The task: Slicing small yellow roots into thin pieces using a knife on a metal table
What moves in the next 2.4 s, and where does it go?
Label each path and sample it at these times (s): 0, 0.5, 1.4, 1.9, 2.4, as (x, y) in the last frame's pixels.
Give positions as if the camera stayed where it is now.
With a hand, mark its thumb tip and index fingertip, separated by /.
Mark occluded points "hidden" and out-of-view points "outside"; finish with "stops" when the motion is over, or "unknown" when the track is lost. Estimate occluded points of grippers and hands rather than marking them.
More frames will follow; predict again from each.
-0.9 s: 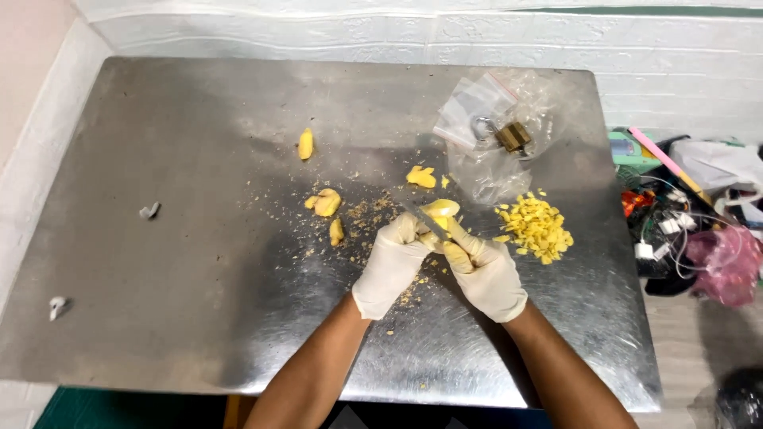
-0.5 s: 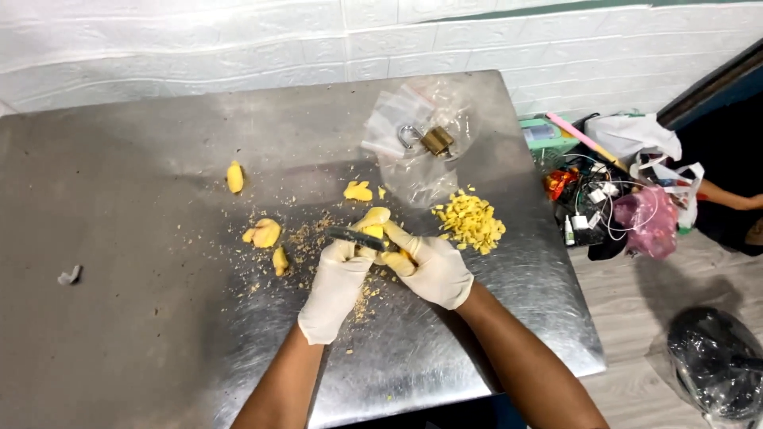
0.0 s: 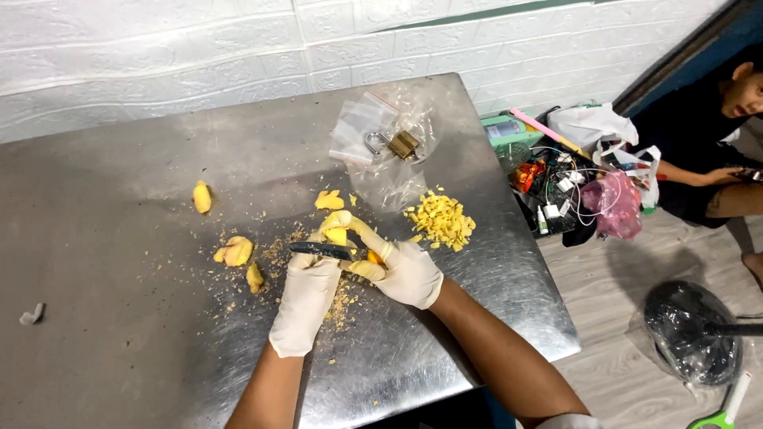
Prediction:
small knife with orange handle: (337, 251) (336, 252) (327, 239) (358, 233) (428, 190)
peeled yellow ginger piece: (336, 228) (343, 238) (328, 256) (326, 247) (319, 236)
left hand: (335, 247)/(334, 234) (343, 250)/(344, 249) (329, 251)/(323, 262) (323, 246)/(334, 224) (316, 243)/(318, 221)
right hand: (357, 264)/(356, 219) (357, 266)/(350, 219) (353, 254)/(343, 230) (365, 244)/(358, 220) (451, 220)/(440, 168)

